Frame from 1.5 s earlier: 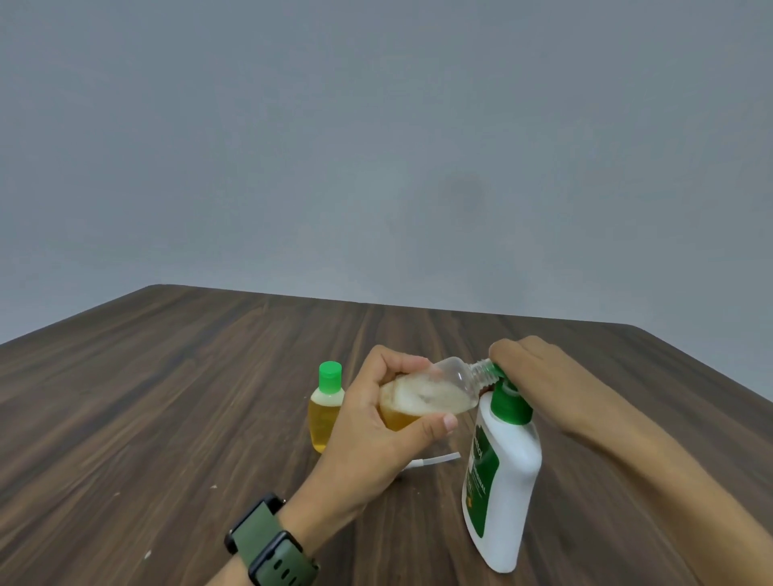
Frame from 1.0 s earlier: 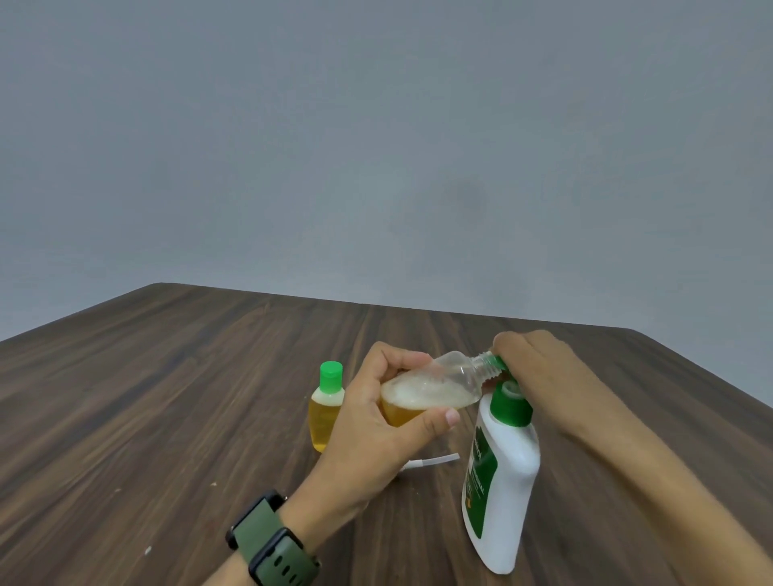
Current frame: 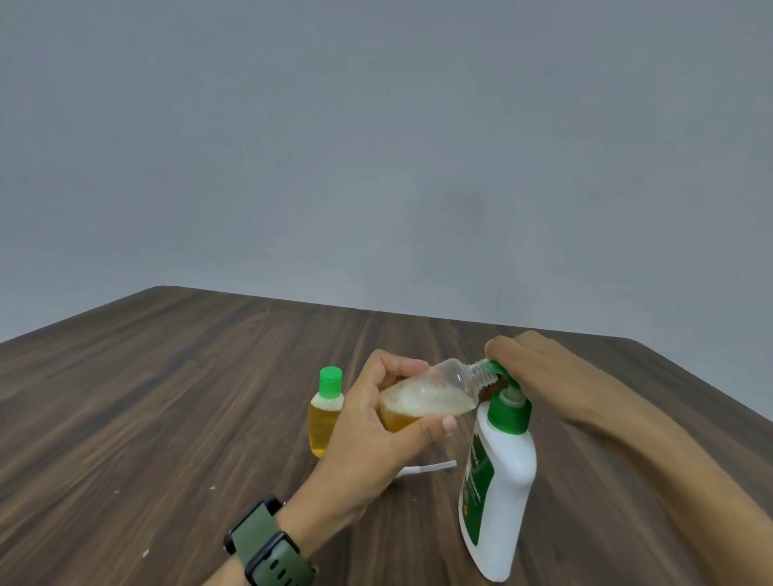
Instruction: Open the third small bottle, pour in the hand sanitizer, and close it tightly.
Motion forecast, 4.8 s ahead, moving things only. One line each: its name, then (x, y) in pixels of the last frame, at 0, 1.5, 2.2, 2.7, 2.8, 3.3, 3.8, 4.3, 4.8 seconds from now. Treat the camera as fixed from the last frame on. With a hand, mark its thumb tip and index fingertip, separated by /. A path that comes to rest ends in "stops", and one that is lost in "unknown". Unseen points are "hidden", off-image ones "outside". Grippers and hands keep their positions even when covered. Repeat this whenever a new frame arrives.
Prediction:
small clear round bottle: (428, 395) (430, 402) (419, 402) (426, 411) (424, 401) (425, 407) (429, 405) stops
left hand: (459, 431)/(431, 373) (462, 436)/(436, 379) (452, 440)/(426, 382) (457, 446)/(432, 389) (454, 442)/(430, 385) (455, 444)/(429, 384) (462, 444)/(435, 385) (462, 437)/(437, 380) (463, 437)/(437, 383)
right hand: (488, 345)/(504, 364) (489, 367)/(496, 393) (477, 367)/(489, 373) (485, 378)/(497, 395) (487, 367)/(503, 375) (484, 376)/(502, 391) (488, 367)/(510, 391) (487, 362)/(501, 388) (488, 356)/(507, 382)

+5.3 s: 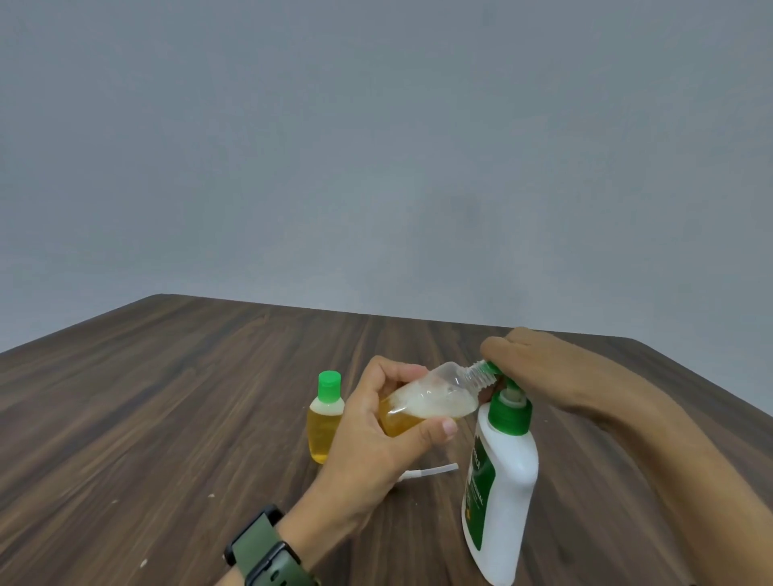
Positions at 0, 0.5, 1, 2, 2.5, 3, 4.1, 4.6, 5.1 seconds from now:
small clear round bottle: (429, 398) (418, 405) (426, 414) (433, 394) (430, 400) (430, 400) (434, 405) (433, 412) (429, 417)
large white sanitizer bottle with green pump: (500, 485) (487, 488) (495, 496) (505, 479) (500, 486) (498, 482) (502, 489) (499, 494) (495, 499)
left hand: (462, 436)/(433, 381) (449, 442)/(426, 391) (456, 447)/(429, 398) (465, 428)/(438, 377) (457, 430)/(432, 379) (455, 429)/(433, 381) (463, 436)/(435, 386) (466, 445)/(437, 393) (459, 454)/(433, 398)
right hand: (484, 349)/(509, 370) (472, 357)/(489, 383) (486, 373)/(505, 386) (489, 356)/(514, 380) (484, 352)/(506, 370) (483, 345)/(497, 371) (484, 347)/(502, 380) (484, 346)/(494, 380) (480, 368)/(508, 390)

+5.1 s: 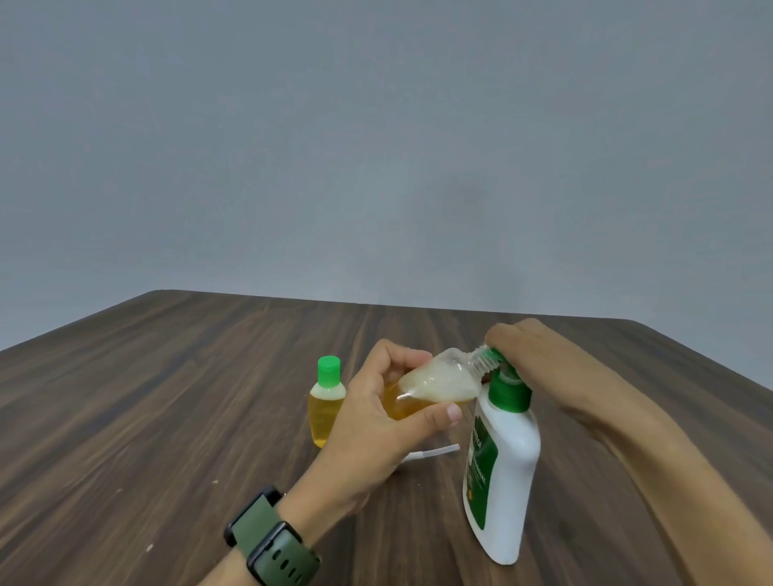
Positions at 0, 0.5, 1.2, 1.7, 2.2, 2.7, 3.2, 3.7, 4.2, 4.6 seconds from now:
small clear round bottle: (434, 383) (436, 384) (438, 388) (438, 390) (432, 395) (438, 385) (444, 376) (443, 372) (442, 370) (438, 380)
large white sanitizer bottle with green pump: (501, 463) (503, 461) (502, 466) (504, 465) (497, 466) (502, 457) (509, 448) (509, 448) (504, 449) (502, 456)
left hand: (464, 418)/(436, 365) (467, 418)/(439, 366) (470, 419)/(444, 372) (469, 422)/(444, 374) (466, 421)/(440, 375) (468, 415)/(448, 369) (476, 408)/(452, 361) (478, 402)/(451, 354) (474, 400)/(449, 354) (465, 409)/(445, 362)
right hand: (483, 336)/(512, 355) (490, 342)/(512, 360) (488, 335)/(513, 355) (487, 337)/(509, 359) (483, 339)/(505, 363) (485, 333)/(504, 354) (492, 325)/(512, 347) (494, 320)/(512, 341) (486, 315)/(500, 335) (486, 323)/(497, 343)

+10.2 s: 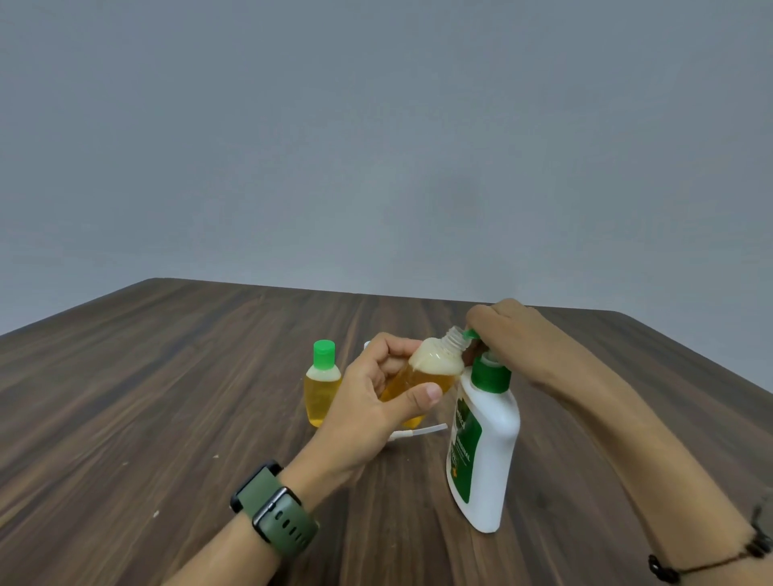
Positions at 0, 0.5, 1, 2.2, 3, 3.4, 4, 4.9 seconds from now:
small clear round bottle: (425, 371) (325, 373) (70, 503) hidden hidden hidden hidden hidden
small white pump cap with tube: (400, 435) (400, 435) (357, 447) (246, 309) (262, 333) (256, 333) (261, 351) (284, 347)
left hand: (442, 394)/(429, 352) (391, 372)/(383, 319) (301, 402)/(297, 355) (301, 413)/(290, 364) (290, 410)/(301, 371) (288, 405)/(298, 367) (280, 433)/(310, 385) (290, 431)/(314, 381)
right hand: (476, 319)/(489, 344) (394, 277)/(430, 304) (368, 410)/(363, 411) (279, 305)/(265, 289) (262, 347)/(274, 330) (269, 346)/(257, 337) (282, 353)/(255, 343) (283, 355)/(258, 349)

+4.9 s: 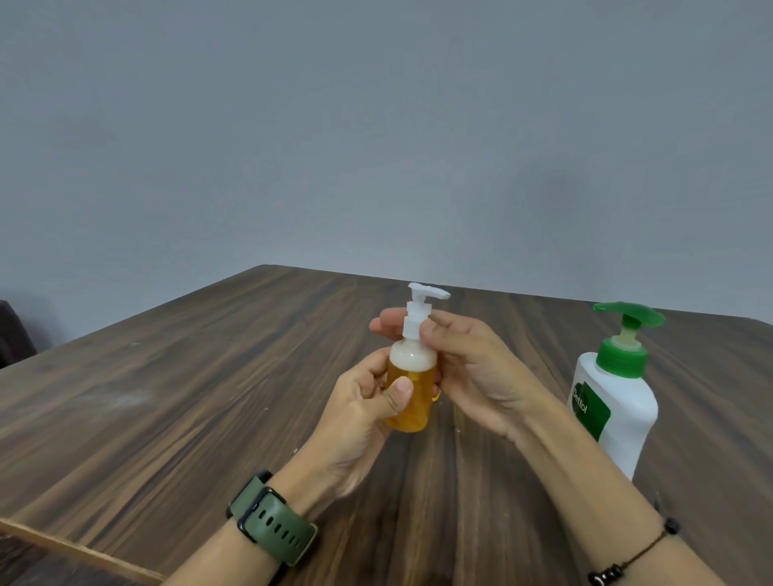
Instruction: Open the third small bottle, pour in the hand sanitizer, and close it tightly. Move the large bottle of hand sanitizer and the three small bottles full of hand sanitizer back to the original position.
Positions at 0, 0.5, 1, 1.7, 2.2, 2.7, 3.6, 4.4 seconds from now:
small clear round bottle: hidden (398, 391) (416, 394) (415, 495) (415, 495) (415, 495) (415, 495) hidden
small white pump cap with tube: (418, 313) (416, 319) (420, 325) (424, 369) (424, 369) (424, 369) hidden hidden
large white sanitizer bottle with green pump: (611, 405) (611, 405) (611, 405) (611, 405) (611, 405) (611, 405) (649, 354) (455, 189)
left hand: (425, 385)/(430, 352) (427, 387)/(429, 355) (420, 397)/(424, 360) (357, 358)/(372, 304) (455, 196)/(475, 144) (533, 137)/(544, 113) (584, 397)/(605, 385) (441, 221)/(436, 221)
right hand: (412, 322)/(385, 318) (412, 329)/(389, 325) (403, 340)/(401, 331) (455, 358)/(446, 301) (557, 192)/(537, 149) (610, 122)/(586, 104) (625, 448)/(643, 422) (465, 228)/(461, 216)

